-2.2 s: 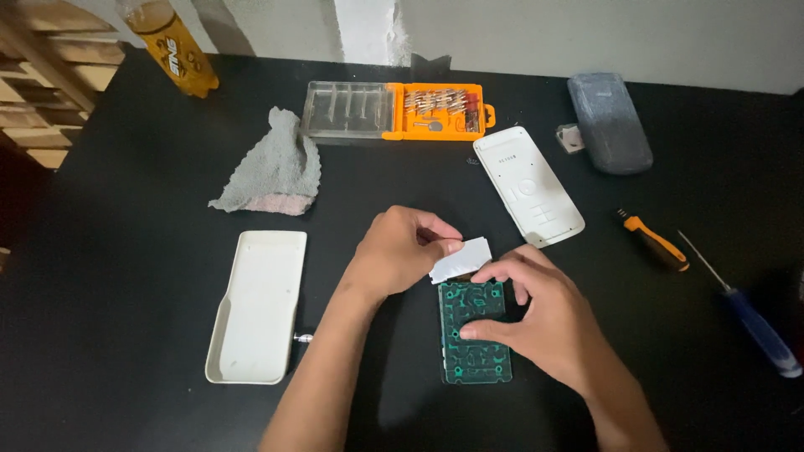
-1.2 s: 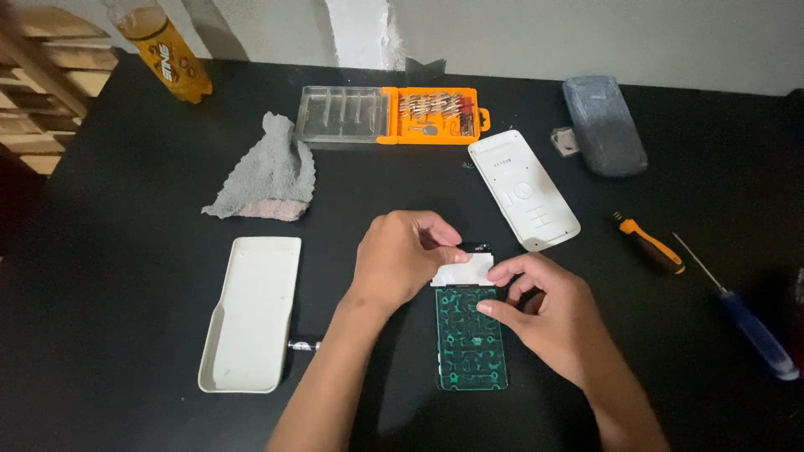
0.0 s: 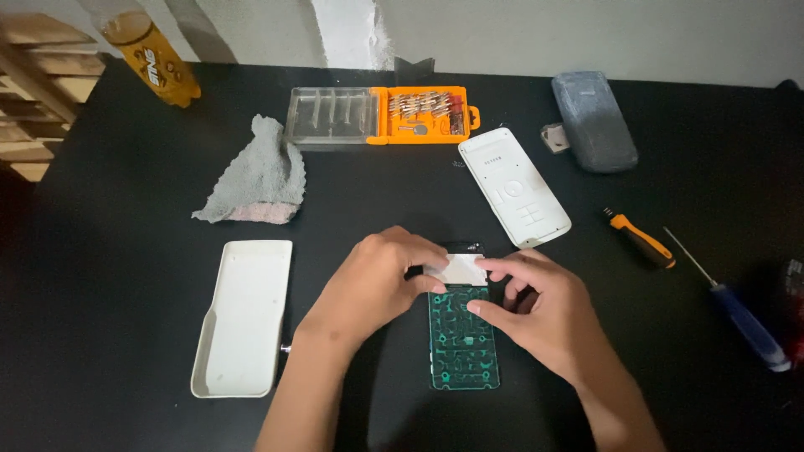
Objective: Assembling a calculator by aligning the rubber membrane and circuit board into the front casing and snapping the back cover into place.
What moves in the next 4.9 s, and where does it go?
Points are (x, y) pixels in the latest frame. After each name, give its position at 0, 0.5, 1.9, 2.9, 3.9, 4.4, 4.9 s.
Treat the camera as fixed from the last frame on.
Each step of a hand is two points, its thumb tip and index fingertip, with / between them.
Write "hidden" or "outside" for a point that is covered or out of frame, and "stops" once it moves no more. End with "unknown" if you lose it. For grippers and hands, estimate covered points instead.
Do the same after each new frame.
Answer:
white calculator back cover: (514, 187) (514, 187) (514, 187) (514, 187) (525, 174) (560, 166) (477, 298)
left hand: (439, 289)/(448, 272) (419, 280)/(417, 291) (435, 275)/(436, 265) (467, 381)/(449, 318) (468, 381)/(446, 314) (485, 303)/(453, 230) (447, 288)/(417, 216)
right hand: (478, 312)/(473, 261) (476, 310)/(475, 267) (478, 315)/(476, 270) (479, 310)/(474, 266) (558, 230)/(561, 208) (626, 236)/(603, 221) (527, 369)/(534, 320)

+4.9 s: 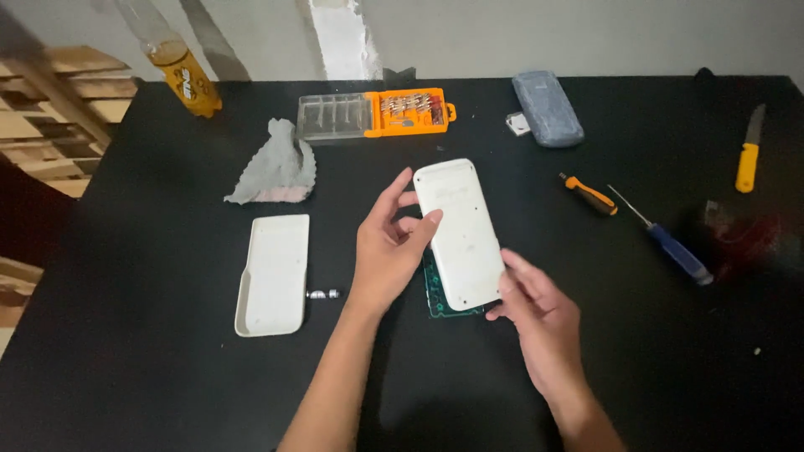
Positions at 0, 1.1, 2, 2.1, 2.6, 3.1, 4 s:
white calculator back cover: (460, 234) (466, 255) (524, 250) stops
black and silver battery: (323, 294) (323, 294) (381, 245) (388, 239) (420, 212) (418, 232) (428, 234)
left hand: (436, 217)/(410, 171) (412, 215)/(420, 197) (340, 284)/(351, 278) (368, 261)/(378, 254) (415, 217)/(424, 201) (418, 241)/(420, 214) (403, 237)/(414, 245)
right hand: (502, 283)/(506, 251) (443, 309)/(499, 268) (507, 301)/(539, 264) (456, 300)/(487, 261) (417, 294)/(439, 251) (405, 313)/(438, 258) (405, 304)/(432, 266)

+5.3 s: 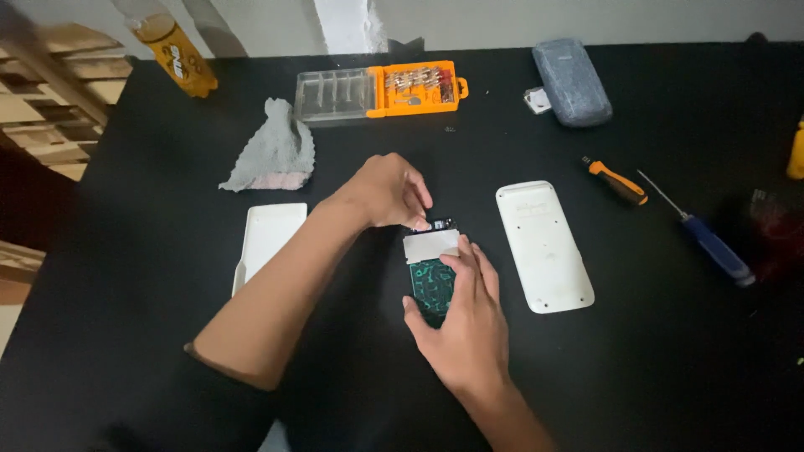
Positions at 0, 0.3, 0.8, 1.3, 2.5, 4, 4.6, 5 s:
white calculator back cover: (544, 246) (544, 246) (544, 246) (544, 246) (450, 274) (441, 281) (482, 283) (470, 288)
calculator body with green circuit board: (432, 277) (431, 277) (430, 277) (442, 283) (442, 283) hidden hidden (476, 278)
left hand: (429, 228)/(431, 212) (425, 228)/(427, 220) (451, 228)/(433, 192) (440, 210)/(435, 212) (404, 219)/(416, 197) (408, 232)/(406, 232) (425, 251)/(427, 242) (416, 258)/(420, 242)
right hand: (411, 302)/(444, 259) (411, 303)/(443, 259) (410, 299)/(443, 260) (523, 289)/(580, 247) (435, 330)/(485, 290) (452, 335)/(493, 289) (524, 323)/(548, 312) (529, 332)/(546, 322)

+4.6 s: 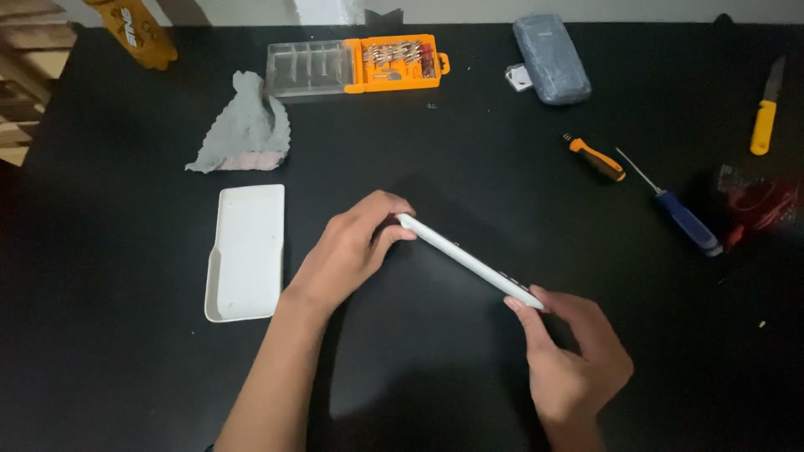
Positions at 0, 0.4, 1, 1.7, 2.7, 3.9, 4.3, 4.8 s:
white calculator back cover: (470, 261) (457, 267) (472, 275) (494, 307) (483, 303) (477, 291) (463, 288) (458, 279)
calculator body with green circuit board: hidden (459, 259) (474, 263) (492, 290) (479, 294) (515, 299) hidden hidden
left hand: (412, 230)/(414, 221) (402, 238)/(406, 221) (403, 234)/(412, 226) (423, 266)/(426, 260) (461, 300)/(433, 281) (454, 283)/(452, 269) (461, 277)/(448, 266) (454, 265)/(441, 251)
right hand: (511, 300)/(535, 287) (516, 309)/(533, 297) (538, 305)/(558, 295) (566, 313)/(585, 300) (550, 316)/(567, 301) (528, 321)/(555, 314) (518, 314)/(541, 297) (514, 306)/(518, 280)

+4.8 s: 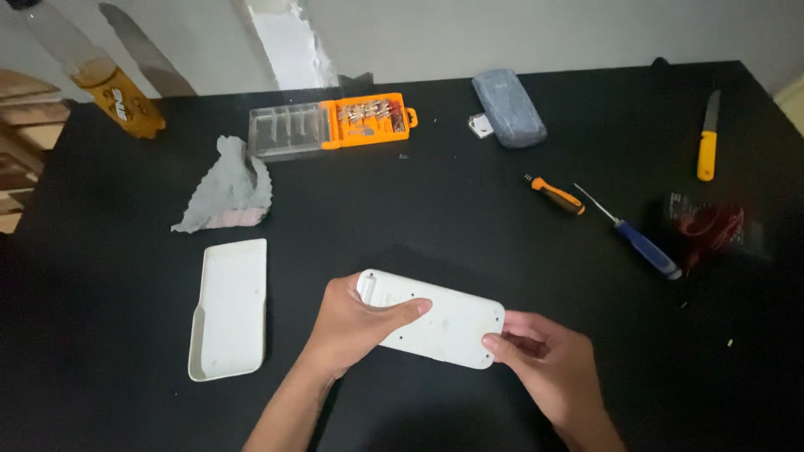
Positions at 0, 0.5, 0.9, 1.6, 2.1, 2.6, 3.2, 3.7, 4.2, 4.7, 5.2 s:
white calculator back cover: (433, 320) (413, 275) (400, 220) (390, 210) (387, 209) (389, 214) (388, 219) (389, 217) (387, 223) (387, 225) (395, 220)
left hand: (424, 308)/(413, 294) (409, 261)/(396, 254) (405, 209)/(382, 210) (390, 206)/(371, 199) (384, 215)/(367, 199) (383, 213)/(368, 199) (384, 218)/(369, 202) (382, 220)/(366, 201) (381, 220)/(364, 207) (381, 219)/(367, 206) (373, 207)/(366, 205)
right hand: (487, 343)/(490, 316) (468, 297)/(467, 270) (450, 223)/(453, 208) (438, 199)/(444, 184) (446, 203)/(444, 190) (442, 222)/(450, 195) (445, 226)/(453, 203) (445, 223)/(454, 194) (447, 215)/(452, 202) (454, 218)/(454, 203) (459, 214)/(458, 199)

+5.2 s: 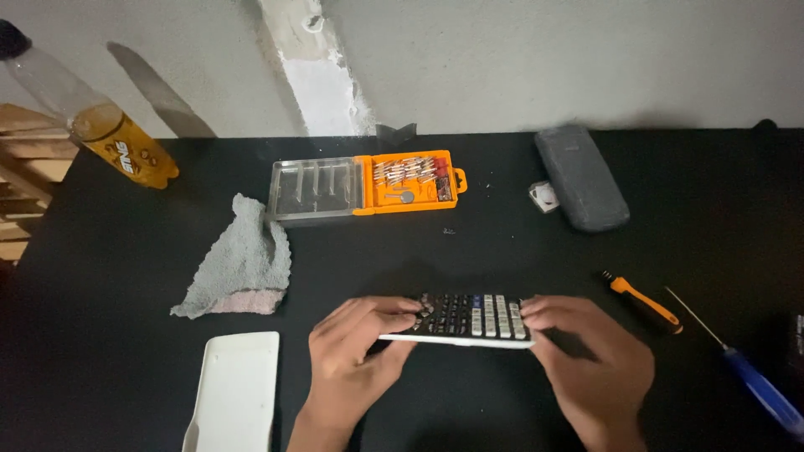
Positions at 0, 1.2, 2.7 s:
white calculator back cover: (446, 340) (445, 401) (443, 391)
left hand: (420, 327)/(411, 325) (474, 400)/(476, 319) (468, 364)/(458, 308)
right hand: (526, 330)/(528, 315) (478, 342)/(470, 324) (467, 240)/(463, 240)

